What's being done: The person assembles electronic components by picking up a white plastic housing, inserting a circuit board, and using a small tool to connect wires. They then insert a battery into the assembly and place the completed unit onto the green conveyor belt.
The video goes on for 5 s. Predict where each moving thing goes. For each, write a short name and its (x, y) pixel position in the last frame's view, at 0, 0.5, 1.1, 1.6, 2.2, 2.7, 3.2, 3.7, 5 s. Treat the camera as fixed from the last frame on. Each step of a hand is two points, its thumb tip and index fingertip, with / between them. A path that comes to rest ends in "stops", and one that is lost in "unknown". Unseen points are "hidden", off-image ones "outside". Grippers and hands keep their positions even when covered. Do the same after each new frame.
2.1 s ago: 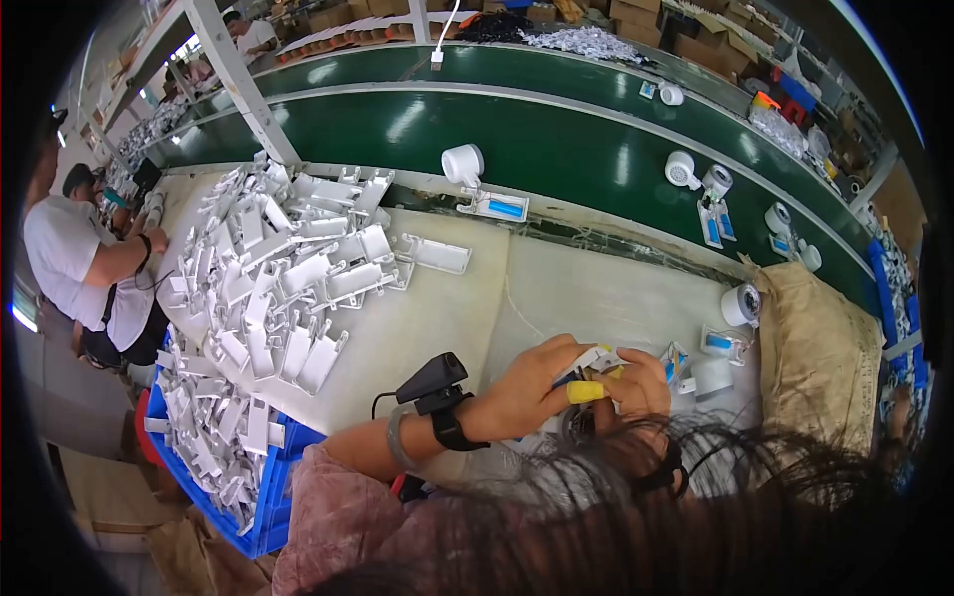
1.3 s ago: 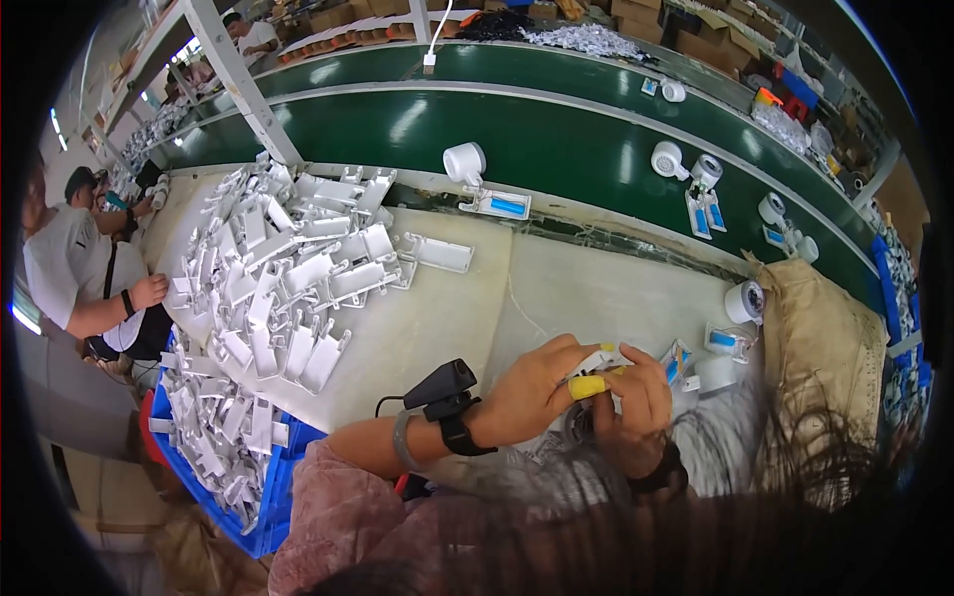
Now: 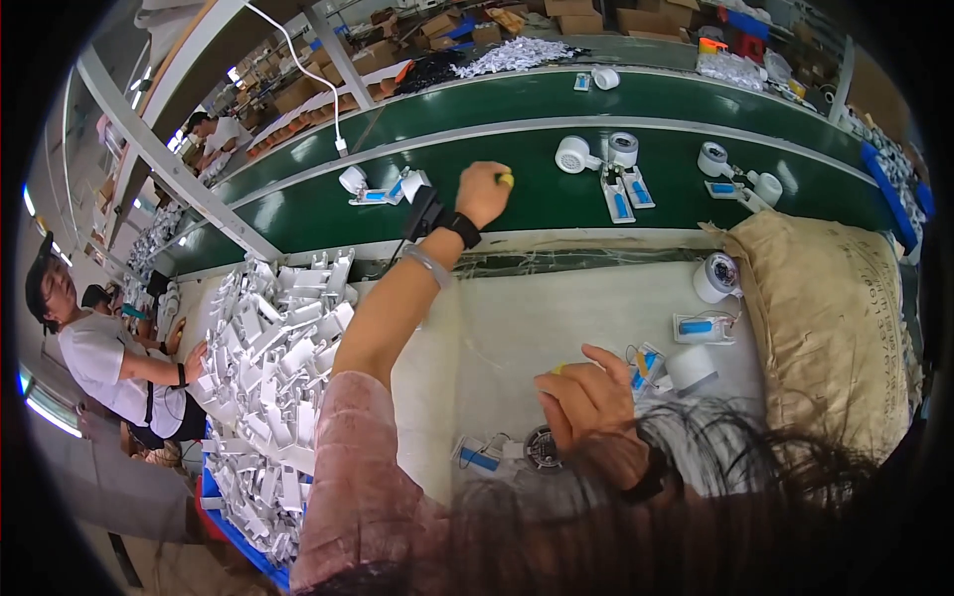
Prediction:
white mini fan assembly with blue battery: (595, 168) (559, 160) (510, 213) (440, 332) (430, 392) stops
white mini fan assembly with blue battery: (628, 167) (628, 167) (556, 216) (471, 344) (421, 386) stops
white mini fan assembly with blue battery: (718, 173) (718, 173) (718, 173) (718, 173) (660, 164) (653, 168) (553, 242) (436, 299) (464, 303)
left hand: (505, 179)/(507, 173) (588, 192)/(564, 175) (537, 227)/(540, 218) (479, 354)/(500, 349) (447, 330)/(461, 326) (436, 322)/(450, 318) (474, 308)/(493, 296) (506, 302)/(517, 292) (516, 287)/(530, 282)
right hand: (551, 398)/(542, 384) (551, 391)/(541, 377) (573, 324)/(574, 307) (541, 293)/(535, 271) (656, 196)/(662, 183) (680, 215)/(685, 203) (582, 236)/(574, 215) (544, 305)/(531, 262) (562, 291)/(566, 280)

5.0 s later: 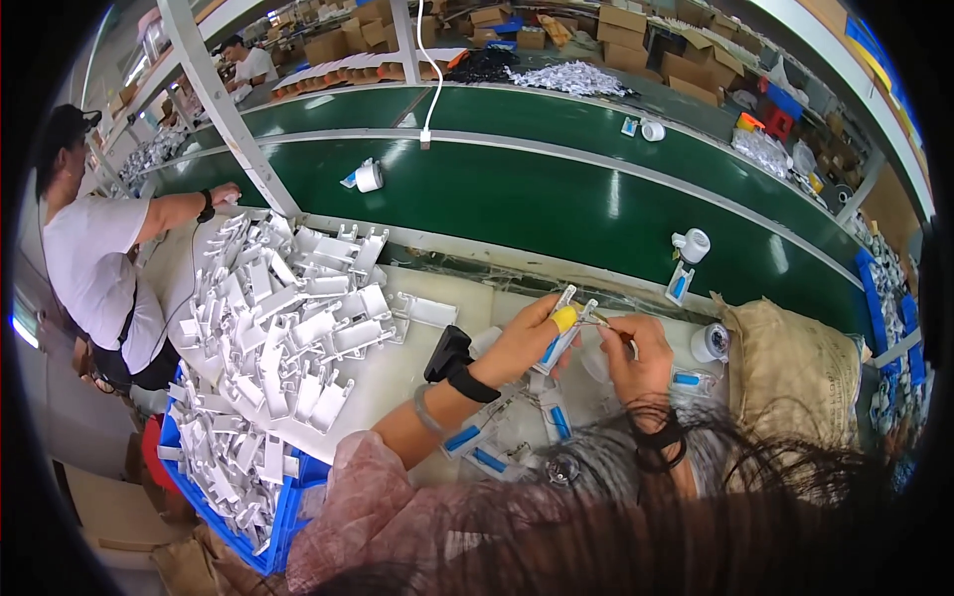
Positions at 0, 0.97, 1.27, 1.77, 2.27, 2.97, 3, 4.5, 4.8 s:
white mini fan assembly with blue battery: (571, 335) (578, 330) (570, 333) (574, 331) (557, 333) (474, 174) stops
white mini fan assembly with blue battery: (686, 262) (686, 262) (686, 262) (686, 262) (686, 262) (639, 267) (614, 270) (598, 322) (595, 329)
left hand: (567, 316)/(578, 314) (576, 351)/(592, 324) (581, 351)/(590, 321) (584, 351)/(589, 321) (568, 310)/(576, 314) (572, 316)/(577, 300) (575, 323)/(580, 308) (589, 326)/(602, 315) (588, 331)/(598, 313)

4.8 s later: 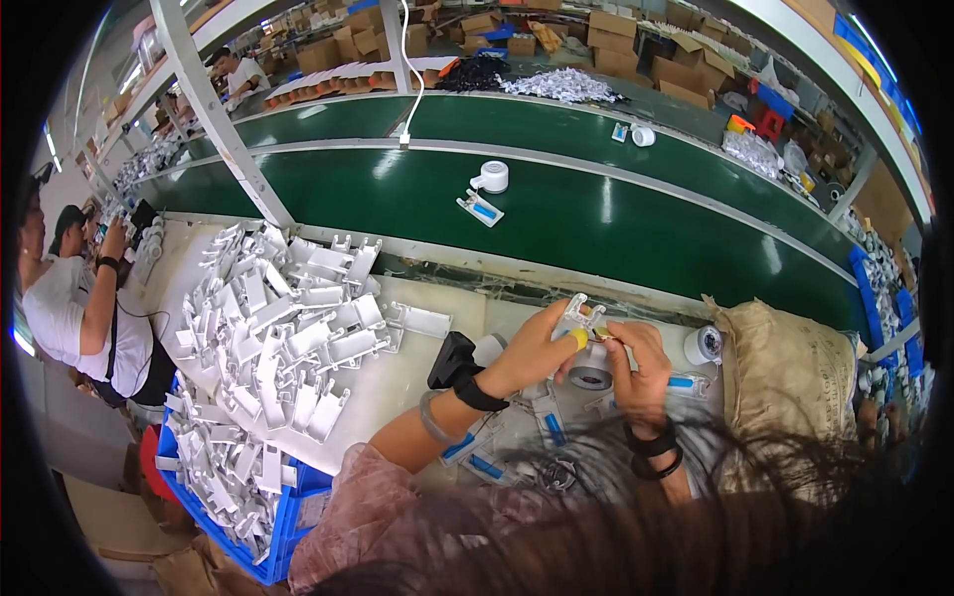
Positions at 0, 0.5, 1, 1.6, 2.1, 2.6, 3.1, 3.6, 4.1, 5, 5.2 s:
white mini fan assembly with blue battery: (586, 335) (592, 336) (595, 346) (591, 343) (574, 306) (570, 225) stops
white mini fan assembly with blue battery: (624, 401) (624, 401) (624, 401) (624, 401) (624, 401) (631, 411) (612, 402) (601, 397) (608, 384) (609, 369) (608, 364)
left hand: (580, 336)/(590, 319) (586, 353)/(593, 323) (591, 363)/(603, 329) (589, 354)/(601, 327) (551, 278)/(559, 274) (598, 421)/(628, 404) (602, 407)/(603, 401) (580, 406)/(595, 371) (582, 384)/(598, 358) (598, 354)/(610, 342) (602, 368)/(612, 354)
right hand: (609, 343)/(613, 331) (602, 353)/(608, 348) (603, 356)/(609, 349) (602, 354)/(608, 348) (632, 338)/(640, 329) (638, 358)/(648, 357) (619, 401)/(623, 396) (612, 402)/(613, 393) (624, 384)/(627, 376) stops

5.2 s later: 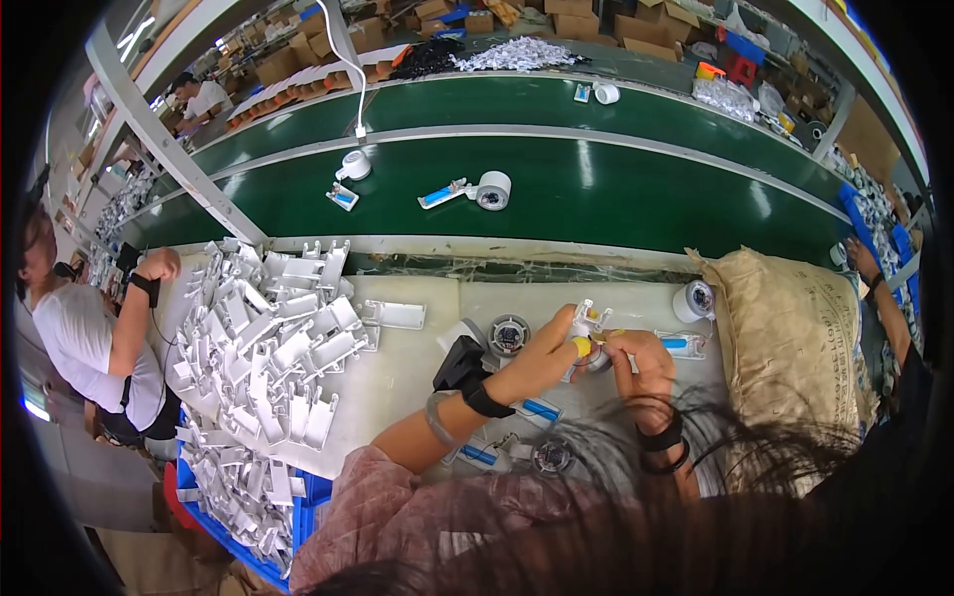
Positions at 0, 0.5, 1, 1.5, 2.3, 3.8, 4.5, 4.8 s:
white mini fan assembly with blue battery: (587, 335) (592, 340) (593, 341) (593, 345) (588, 317) (462, 183) stops
white mini fan assembly with blue battery: (690, 320) (690, 320) (690, 320) (690, 320) (690, 320) (653, 338) (598, 345) (586, 342)
left hand: (582, 341)/(592, 324) (585, 349)/(593, 340) (589, 353)/(594, 335) (597, 355)/(596, 337) (564, 282)/(575, 286) (619, 362)/(607, 332) (590, 353)/(588, 328) (583, 340)/(589, 326)
right hand: (609, 348)/(613, 340) (610, 352)/(611, 345) (610, 354)/(610, 346) (608, 353)/(611, 346) (641, 329)/(644, 318) (656, 343)/(653, 325) (618, 348)/(626, 342) (615, 347)/(621, 339)

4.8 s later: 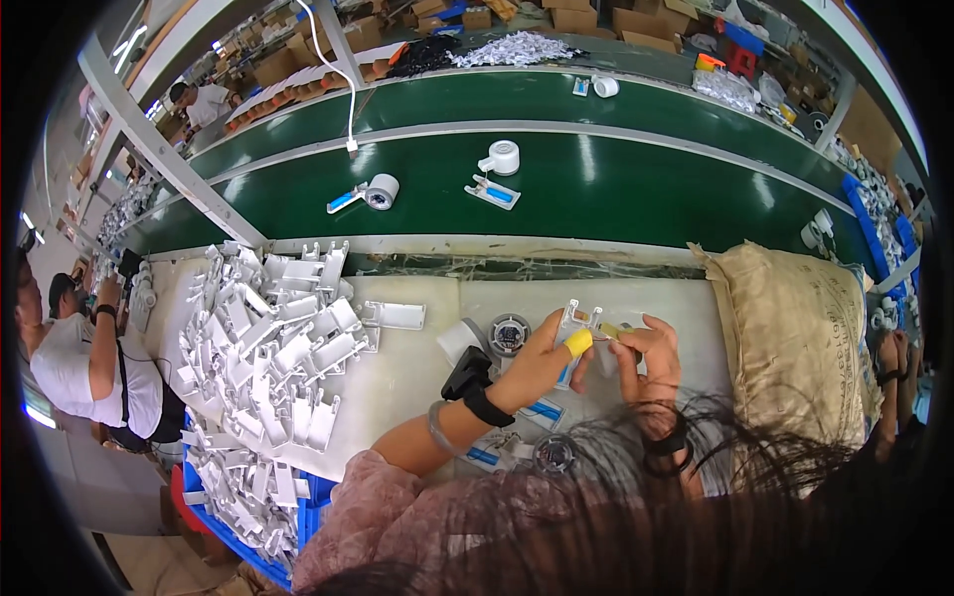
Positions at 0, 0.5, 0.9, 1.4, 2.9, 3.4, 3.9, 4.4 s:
white mini fan assembly with blue battery: (462, 344) (462, 344) (462, 344) (462, 344) (462, 344) (480, 397) (537, 376) (553, 371)
white mini fan assembly with blue battery: (508, 346) (508, 346) (508, 346) (508, 346) (508, 346) (527, 370) (584, 384) (584, 384)
white mini fan assembly with blue battery: (587, 341) (588, 341) (590, 345) (587, 348) (593, 253) (558, 213) stops
left hand: (586, 338)/(592, 323) (584, 349)/(592, 323) (582, 362)/(596, 329) (591, 365)/(598, 334) (551, 220)/(552, 216) (517, 367)/(523, 321) (558, 326)/(549, 272) (561, 375)/(558, 352)
right hand: (618, 345)/(625, 337) (607, 357)/(610, 351) (604, 360)/(606, 354) (603, 359)/(606, 352) (613, 340)/(616, 322) (593, 354)/(591, 340) (595, 355)/(595, 342) (593, 358)/(591, 330)

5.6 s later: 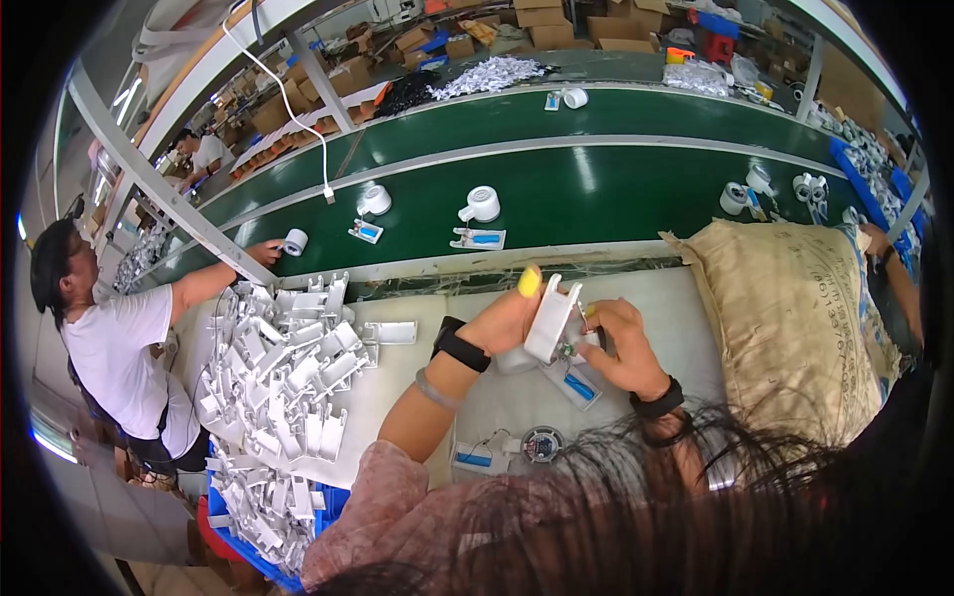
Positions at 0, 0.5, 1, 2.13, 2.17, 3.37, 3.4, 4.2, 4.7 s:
white mini fan assembly with blue battery: (558, 323) (589, 339) (573, 332) (583, 321) (582, 321) (583, 323) (583, 323) (517, 244) (469, 226)
left hand: (552, 284)/(566, 297) (581, 351)/(580, 294) (573, 330)/(579, 312) (581, 341)/(591, 317) (581, 341)/(591, 317) (591, 342)/(592, 308) (590, 342)/(592, 308) (487, 222)/(504, 229) (525, 323)/(530, 323)
right hand: (587, 344)/(589, 328) (610, 336)/(607, 325) (601, 356)/(602, 347) (595, 339)/(599, 331) (595, 339)/(599, 331) (600, 337)/(604, 330) (600, 337)/(604, 330) (599, 333)/(597, 323) (577, 364)/(560, 353)

